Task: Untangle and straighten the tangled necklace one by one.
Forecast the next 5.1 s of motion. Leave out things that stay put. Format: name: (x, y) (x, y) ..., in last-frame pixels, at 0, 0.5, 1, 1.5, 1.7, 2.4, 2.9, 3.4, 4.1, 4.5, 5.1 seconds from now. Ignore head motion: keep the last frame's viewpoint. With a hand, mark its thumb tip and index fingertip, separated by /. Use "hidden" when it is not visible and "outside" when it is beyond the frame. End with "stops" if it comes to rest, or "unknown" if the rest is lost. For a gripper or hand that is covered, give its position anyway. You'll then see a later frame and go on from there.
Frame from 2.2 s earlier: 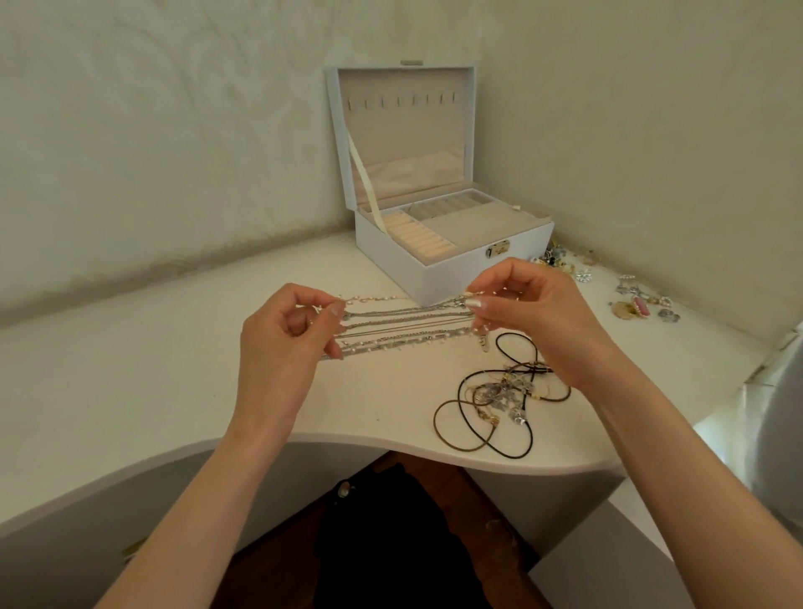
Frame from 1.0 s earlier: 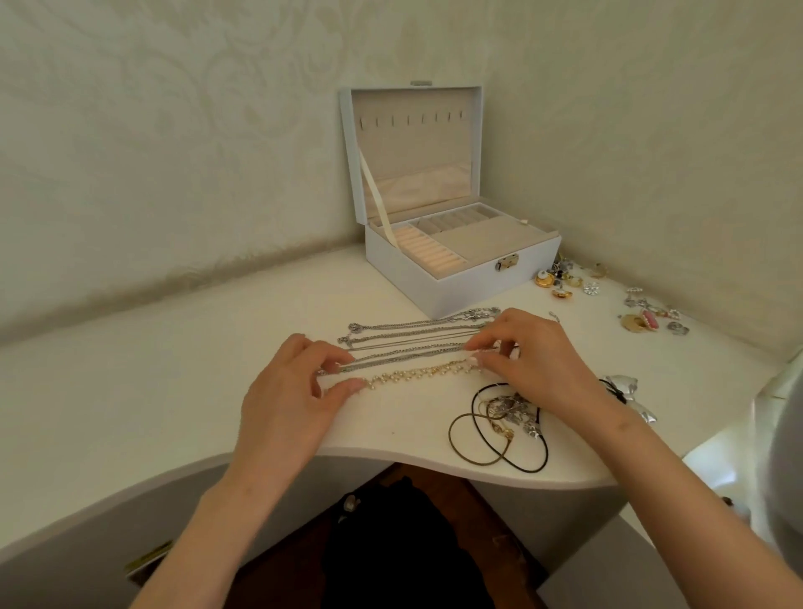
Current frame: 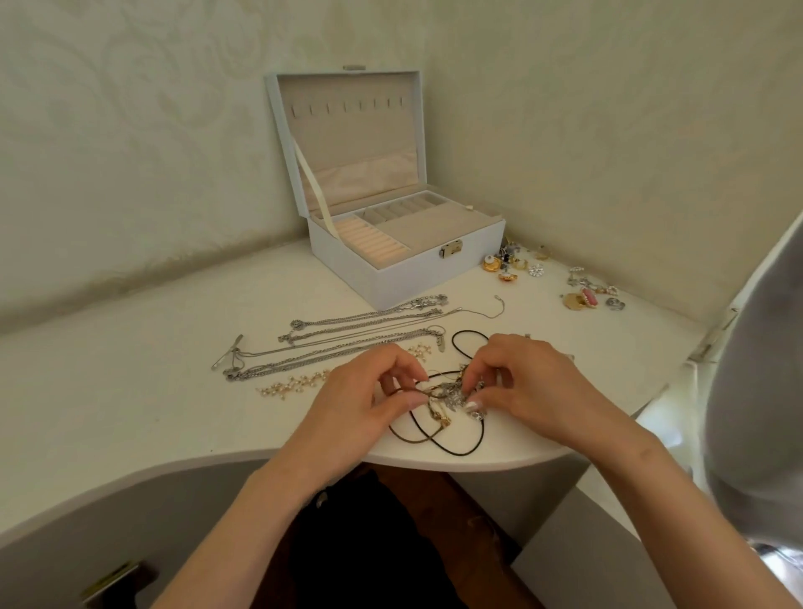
silver chain with cross pendant: (453, 396) (458, 390) (451, 393) (440, 394) (444, 392) (456, 349) (433, 314) (438, 339) (450, 350) (448, 345) (459, 326)
brown cord necklace with gold beads: (424, 412) (423, 415) (422, 414) (418, 419) (417, 418) (435, 399) (436, 392) (431, 393) (460, 392) (493, 374) (498, 391)
left hand: (429, 394)/(430, 384) (445, 422)/(441, 405) (445, 418)/(433, 413) (442, 408)/(427, 407) (436, 403)/(430, 395) (464, 375)/(451, 344) (448, 317)/(463, 336) (436, 309)/(452, 325) (439, 304)/(455, 327) (421, 294)/(436, 315) (438, 291)/(452, 305)
right hand: (458, 402)/(459, 396) (468, 402)/(477, 399) (455, 392)/(460, 388) (443, 404)/(450, 392) (449, 384)/(457, 386) (468, 264)/(473, 276) (449, 245)/(455, 252) (438, 364)/(449, 341) (457, 368)/(463, 346) (482, 347)/(497, 340) (463, 343)/(479, 337)

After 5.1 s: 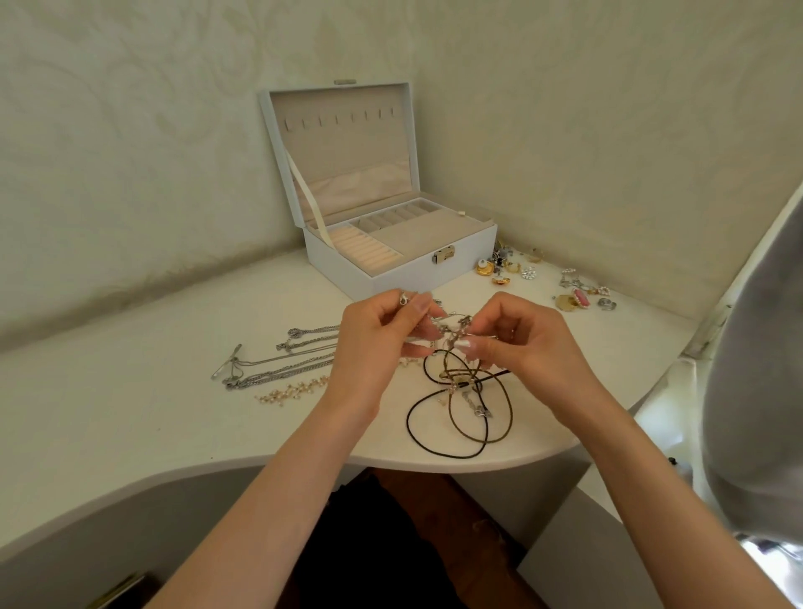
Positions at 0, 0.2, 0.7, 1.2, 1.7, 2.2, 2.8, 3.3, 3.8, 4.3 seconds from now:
silver chain with cross pendant: (449, 330) (457, 324) (450, 344) (436, 310) (446, 288) (461, 310) (464, 310) (419, 321) (363, 345) (333, 365)
black cord necklace with silver bow: (464, 385) (464, 385) (464, 385) (464, 387) (485, 382) (551, 363) stops
brown cord necklace with gold beads: (483, 392) (481, 394) (477, 389) (498, 403) (521, 402) (561, 394) stops
left hand: (428, 297)/(442, 310) (436, 310)/(452, 314) (443, 325)/(449, 332) (411, 298)/(422, 302) (413, 273)/(425, 283) (439, 298)/(450, 306) (411, 281)/(436, 292) (316, 298)/(319, 329) (235, 344)/(253, 339) (163, 354)/(177, 344)
right hand: (454, 346)/(469, 340) (457, 342)/(482, 340) (477, 309)/(471, 317) (468, 341)/(484, 347) (483, 379)/(484, 376) (526, 313)/(507, 310) (490, 310)/(503, 315) (494, 305)/(495, 316) (462, 333)/(451, 327) (443, 357)/(434, 345)

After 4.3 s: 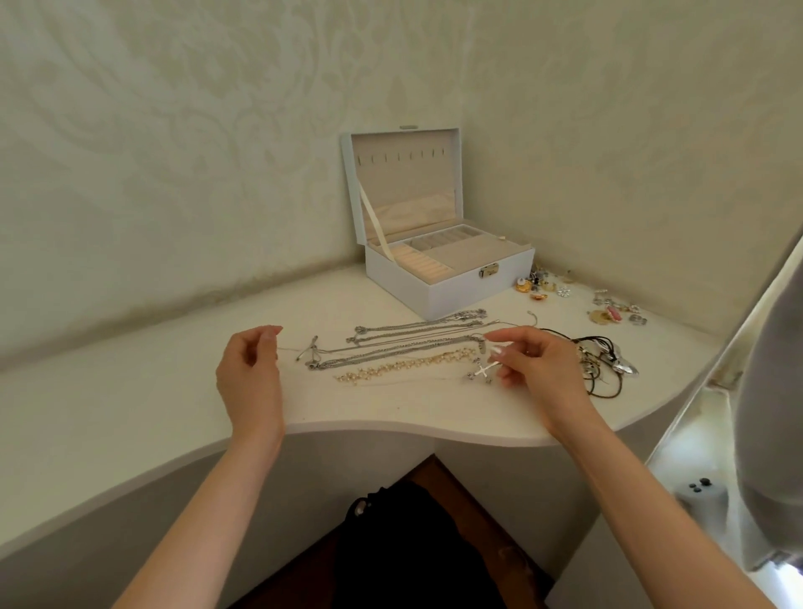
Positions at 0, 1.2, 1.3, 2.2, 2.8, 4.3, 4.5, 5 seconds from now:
silver chain with cross pendant: (401, 352) (432, 394) (463, 388) (466, 390) (459, 359) (368, 382) (376, 382) (399, 378)
left hand: (268, 334)/(277, 327) (404, 362)/(409, 351) (448, 369)/(458, 353) (476, 354)/(475, 355) (456, 356)/(462, 367) (245, 379)/(252, 387) (258, 377)/(265, 377) (410, 383)/(424, 371)
right hand: (495, 351)/(487, 339) (488, 358)/(486, 339) (489, 357)/(485, 338) (487, 357)/(487, 345) (497, 332)/(498, 317) (497, 355)/(490, 360) (491, 359)/(492, 365) (566, 378)/(557, 372)

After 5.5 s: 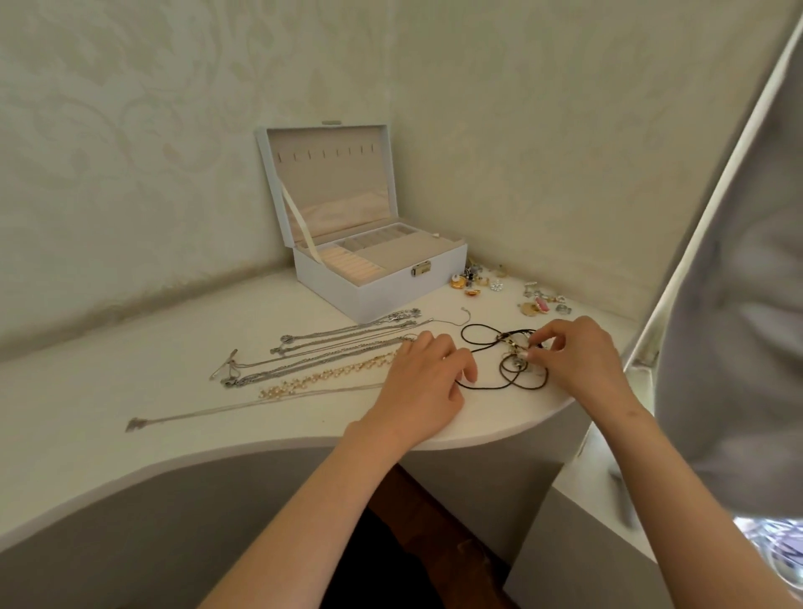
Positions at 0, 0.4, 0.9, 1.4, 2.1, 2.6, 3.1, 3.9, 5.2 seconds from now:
black cord necklace with silver bow: (496, 343) (496, 343) (515, 334) (495, 341) (488, 250) (497, 285) (556, 234) (594, 224) (537, 251)
brown cord necklace with gold beads: (521, 367) (518, 367) (503, 311) (462, 303) (439, 219) (445, 233) (469, 261) (455, 261) (491, 333)
left hand: (453, 376)/(475, 368) (465, 381)/(474, 383) (503, 323)/(480, 289) (464, 264)/(473, 276) (420, 188)/(440, 190) (432, 205)/(447, 215) (456, 220)/(467, 225) (460, 264)/(458, 272) (457, 257)/(471, 280)
right hand: (519, 351)/(528, 342) (506, 346)/(515, 344) (508, 263)/(516, 269) (509, 345)/(476, 314) (517, 297)/(502, 303) (468, 292)/(471, 287) (519, 233)/(524, 252) (542, 220)/(548, 231) (487, 239)/(484, 256)

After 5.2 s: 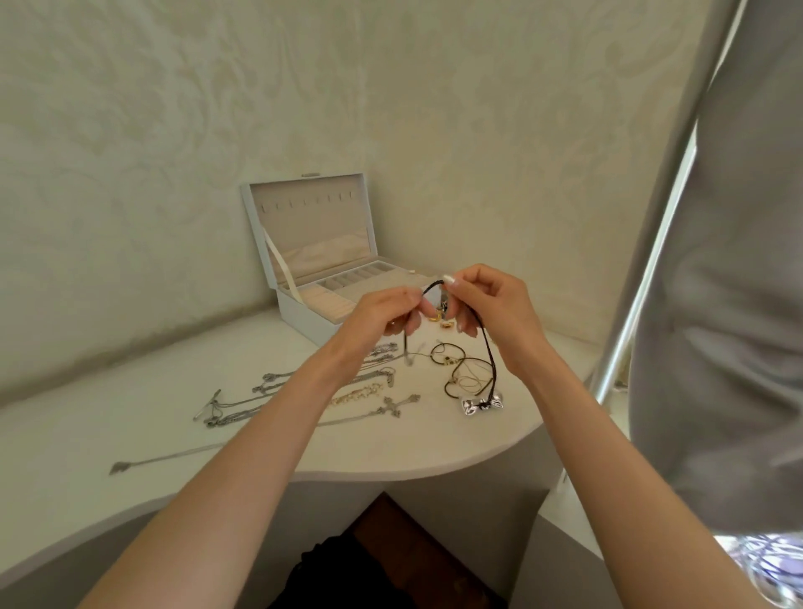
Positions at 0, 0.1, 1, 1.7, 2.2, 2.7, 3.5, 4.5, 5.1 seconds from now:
black cord necklace with silver bow: (462, 299) (432, 308) (314, 425) (316, 438) (315, 427) stops
brown cord necklace with gold beads: (460, 369) (460, 369) (460, 369) (460, 369) (455, 372) (457, 357) (456, 298) (383, 293) (361, 279)
left hand: (419, 297)/(432, 317) (394, 292)/(401, 321) (198, 400)/(193, 422) (201, 441)/(178, 437) (325, 385)/(320, 376) (413, 357)/(415, 345) (425, 253)/(422, 259) (360, 267)/(364, 277) (384, 280)/(395, 272)
right hand: (445, 280)/(444, 294) (435, 299)/(425, 324) (432, 419)/(424, 417) (434, 402)/(424, 400) (460, 364)/(459, 360) (458, 335)/(466, 338) (463, 283)/(454, 279) (428, 276)/(427, 261) (398, 280)/(395, 270)

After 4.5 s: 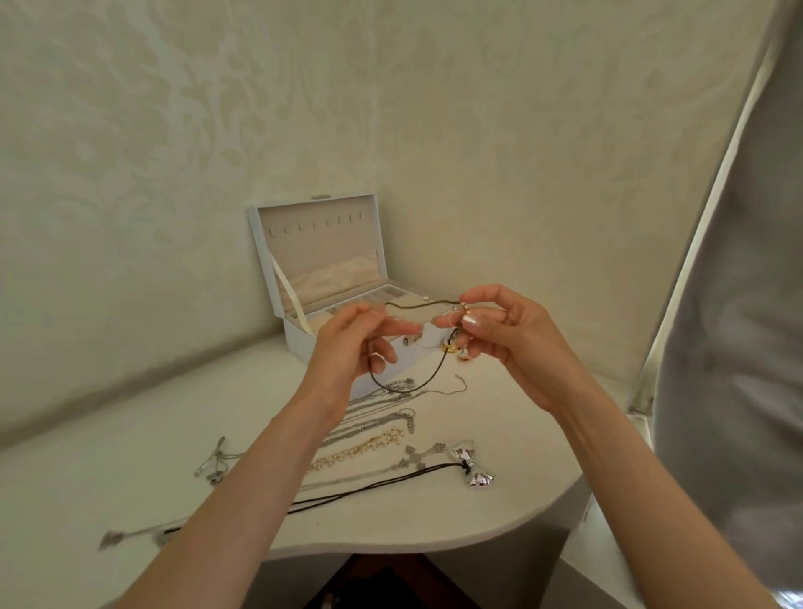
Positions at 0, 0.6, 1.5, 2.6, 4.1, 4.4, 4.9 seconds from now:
brown cord necklace with gold beads: (418, 345) (394, 331) (384, 330) (386, 329) (367, 348) (363, 345) (366, 423)
left hand: (385, 308)/(389, 318) (414, 325)/(426, 317) (381, 317)/(404, 326) (302, 289)/(323, 301) (299, 298)/(302, 293) (273, 311)/(277, 308) (260, 430)/(264, 431)
right hand: (464, 322)/(460, 304) (429, 326)/(427, 316) (437, 330)/(436, 325) (470, 326)/(463, 336) (411, 373)/(402, 386) (453, 370)/(443, 382) (471, 408)/(456, 383)

